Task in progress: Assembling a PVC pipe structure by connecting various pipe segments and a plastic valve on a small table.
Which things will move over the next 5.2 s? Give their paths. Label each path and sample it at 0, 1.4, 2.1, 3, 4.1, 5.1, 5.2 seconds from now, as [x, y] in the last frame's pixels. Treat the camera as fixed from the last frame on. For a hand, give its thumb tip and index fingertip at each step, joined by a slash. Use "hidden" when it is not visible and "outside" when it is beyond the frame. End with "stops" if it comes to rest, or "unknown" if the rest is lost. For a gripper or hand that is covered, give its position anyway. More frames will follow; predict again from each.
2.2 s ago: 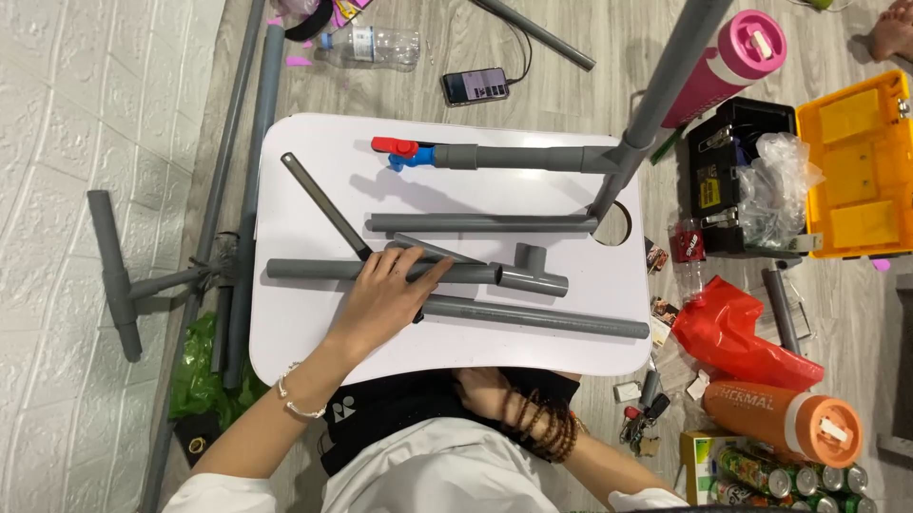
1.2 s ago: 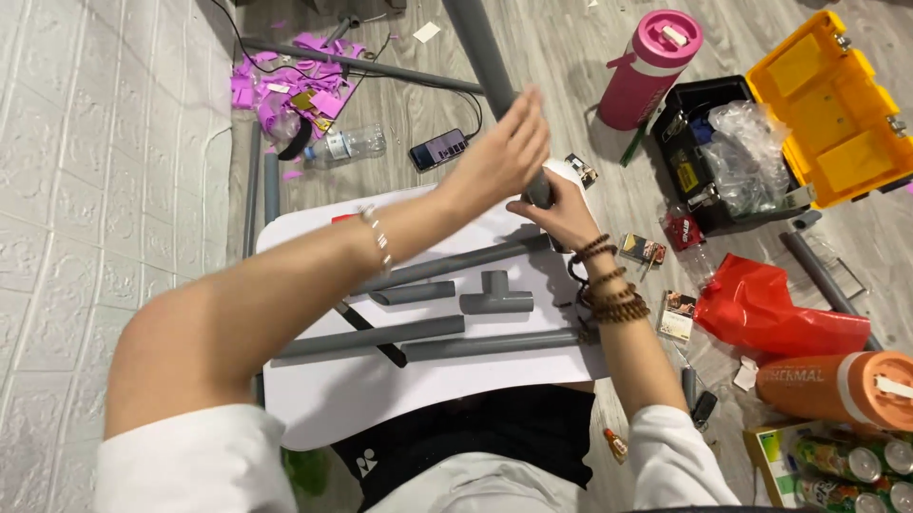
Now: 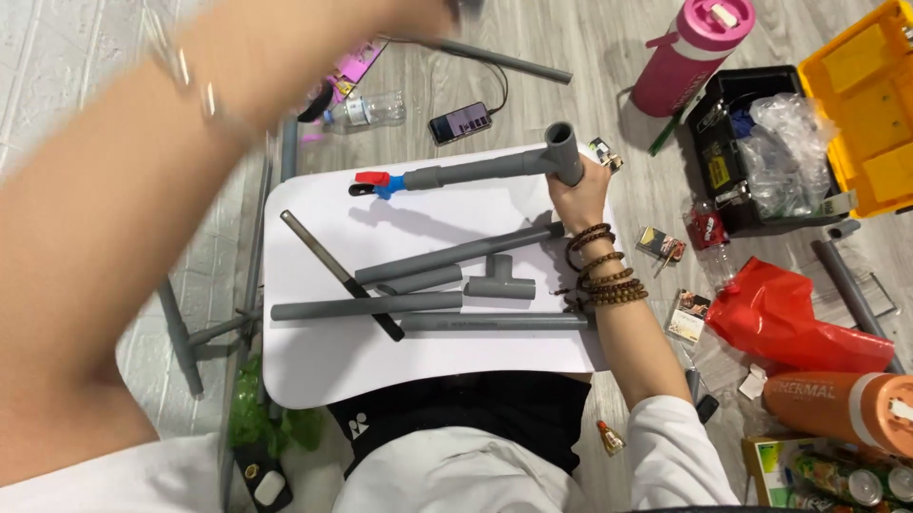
grey pipe assembly with blue and red valve: [478, 170] hidden [582, 46] [587, 159] [460, 183] stops
medium grey PVC pipe: [468, 9] [354, 242] stops
long grey PVC pipe with slanted tip: hidden [638, 119] [412, 272] [373, 213] [346, 213] stops
left hand: [460, 153]/[438, 123] [492, 243]/[468, 183] [443, 282]/[456, 253] [426, 227]/[435, 198] [363, 196]/[357, 182] [374, 209]/[360, 222] [373, 213]/[364, 222]
right hand: [556, 173]/[557, 176] [856, 12]/[825, 39] [627, 139]/[590, 137] [675, 169]/[671, 184] [531, 199]/[526, 167] [530, 187]/[537, 167] [529, 185]/[537, 165]

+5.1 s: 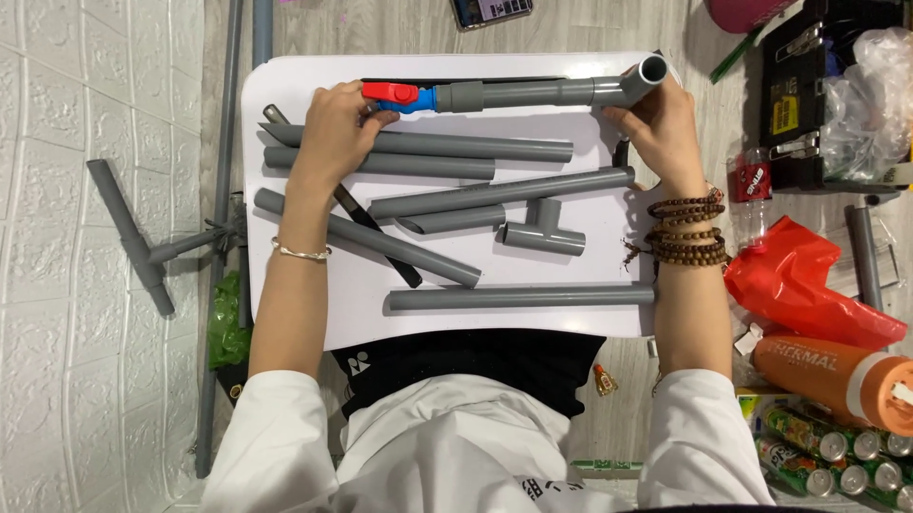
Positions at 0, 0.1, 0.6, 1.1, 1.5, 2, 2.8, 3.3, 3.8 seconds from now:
grey pipe assembly with blue and red valve: [516, 94] [514, 94] [512, 98] [511, 104] [509, 104] [497, 96] [473, 103] [464, 106] [468, 109]
left hand: [396, 115]/[377, 131] [395, 120]/[382, 131] [429, 97]/[425, 94] [419, 81]/[405, 115] [421, 89]/[415, 105] [397, 79]/[394, 81] [349, 60]/[358, 60] [336, 54]/[346, 59] [336, 58]/[338, 55]
right hand: [606, 110]/[623, 84] [605, 108]/[624, 81] [604, 104]/[606, 71] [622, 75]/[630, 104] [617, 76]/[624, 100] [588, 85]/[591, 86] [561, 120]/[568, 85] [558, 139]/[562, 89] [558, 144]/[562, 86]

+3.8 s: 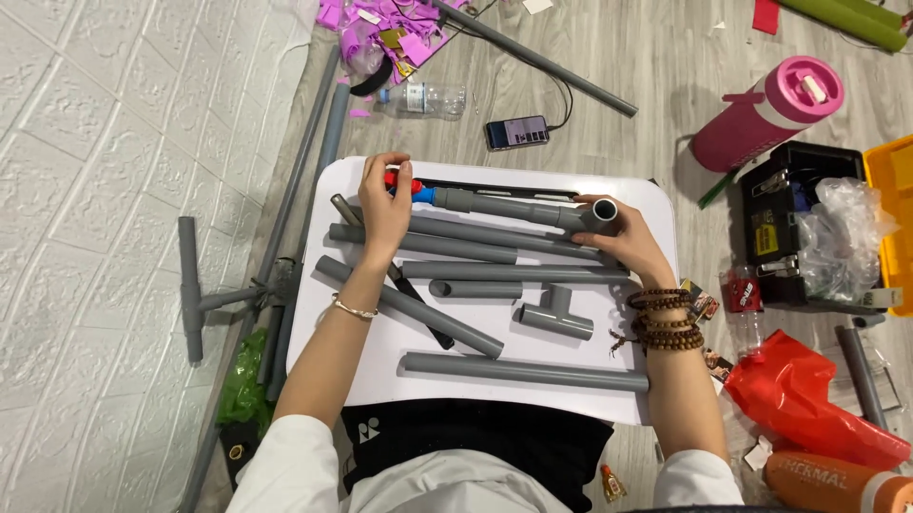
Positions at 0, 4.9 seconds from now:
left hand: [404, 160]/[404, 158] [411, 169]/[421, 169]
right hand: [571, 240]/[575, 197] [637, 413]/[641, 384]

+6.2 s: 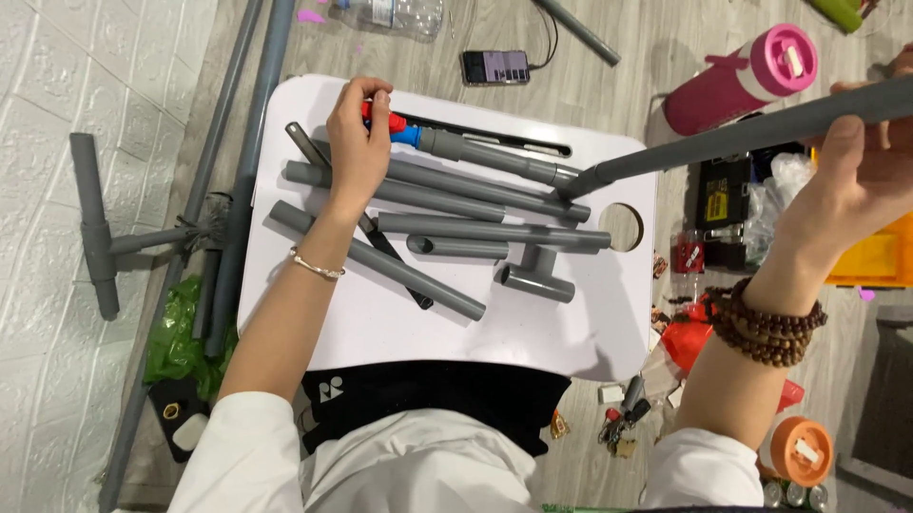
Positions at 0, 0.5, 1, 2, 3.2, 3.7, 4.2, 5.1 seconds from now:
grey pipe assembly with blue and red valve: [482, 155] [484, 156] [488, 156] [493, 156] [517, 121] [506, 148] [511, 154] [518, 156]
long grey PVC pipe: [756, 133] [748, 110] [786, 62] [681, 70] [730, 72] [692, 80] [703, 87] [722, 85]
left hand: [379, 95]/[390, 94] [379, 95]/[391, 96] [378, 91]/[389, 95] [392, 97]/[398, 105] [366, 89]/[359, 56] [381, 93]/[402, 96] [398, 103]/[401, 152] [415, 85]/[409, 151]
right hand: [845, 116]/[884, 80] [779, 77]/[814, 49] [667, 90]/[667, 117] [568, 147]/[573, 144] [607, 131]/[613, 143] [592, 139]/[597, 148] [604, 140]/[607, 151] [617, 137]/[620, 153]

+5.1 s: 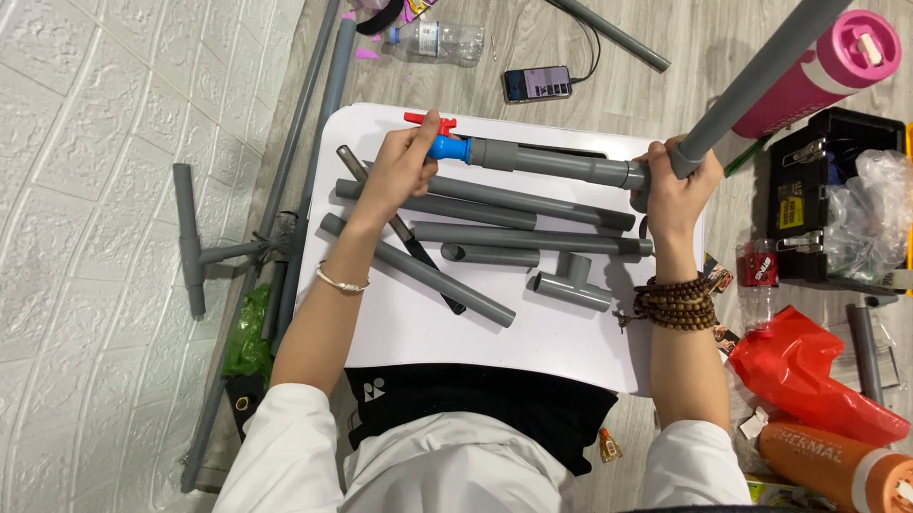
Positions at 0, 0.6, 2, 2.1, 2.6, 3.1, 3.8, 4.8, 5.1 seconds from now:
grey pipe assembly with blue and red valve: [542, 162] [543, 178] [549, 176] [546, 174] [540, 179] [553, 168] [381, 108] [144, 155] [173, 135]
long grey PVC pipe: [756, 78] [705, 72] [780, 55] [785, 38] [769, 77] [786, 99] [669, 128] [470, 201] [474, 215]
left hand: [439, 101]/[437, 161] [450, 145]/[453, 157] [475, 173]/[468, 180] [473, 173]/[468, 180] [471, 151]/[464, 190] [432, 135]/[472, 136] [412, 103]/[410, 92] [184, 142]/[190, 160] [220, 142]/[225, 153]
right hand: [649, 140]/[652, 156] [638, 156]/[637, 171] [657, 155]/[663, 166] [650, 156]/[657, 166] [652, 159]/[655, 169] [663, 149]/[666, 159] [531, 234]/[525, 187] [592, 244]/[597, 237] [567, 313]/[584, 289]

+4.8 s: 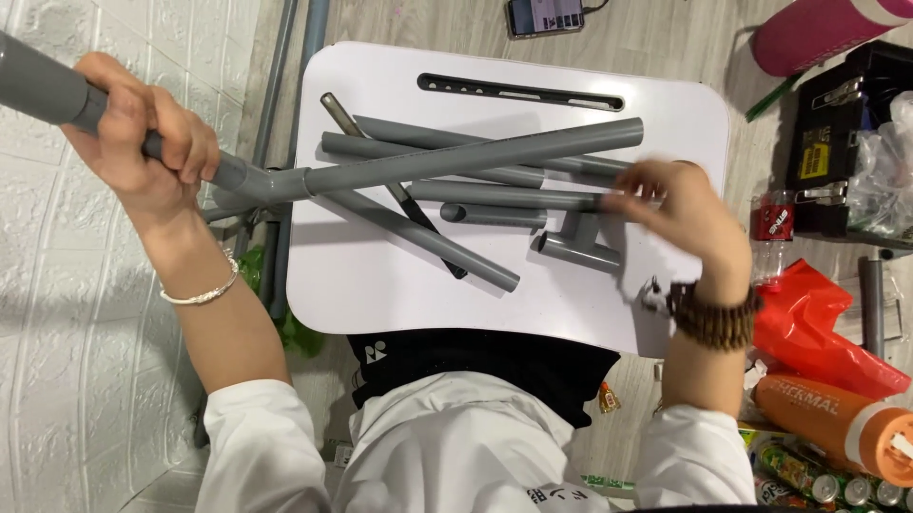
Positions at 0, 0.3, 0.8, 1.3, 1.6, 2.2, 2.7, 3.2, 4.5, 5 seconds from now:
grey pipe assembly with blue and red valve: [86, 107] [116, 81] [302, 80] [297, 99] [291, 114] [287, 126] [313, 128] [302, 152] [281, 167] [298, 171]
long grey PVC pipe: [474, 155] [478, 172] [500, 235] [509, 229] [510, 229] [507, 235] [518, 229] [516, 242] [503, 231] [504, 230]
grey PVC tee fitting: [578, 248] [571, 250] [658, 267] [668, 264] [668, 260] [665, 265] [671, 273] [666, 282] [655, 261] [656, 254]
left hand: [132, 91]/[146, 112] [175, 90]/[185, 103] [364, 102]/[344, 140] [358, 116]/[345, 149] [345, 128]/[340, 156] [342, 139]/[342, 165] [346, 160]/[359, 135] [348, 167]/[352, 162] [358, 162]/[358, 198] [360, 164]/[359, 198]
right hand: [606, 200]/[611, 192] [575, 274]/[593, 248] [657, 291]/[670, 267] [655, 285]/[675, 263] [658, 280]/[677, 257] [655, 281]/[667, 256] [655, 293]/[665, 259] [652, 301]/[660, 266] [627, 275]/[638, 248] [627, 267]/[638, 241]

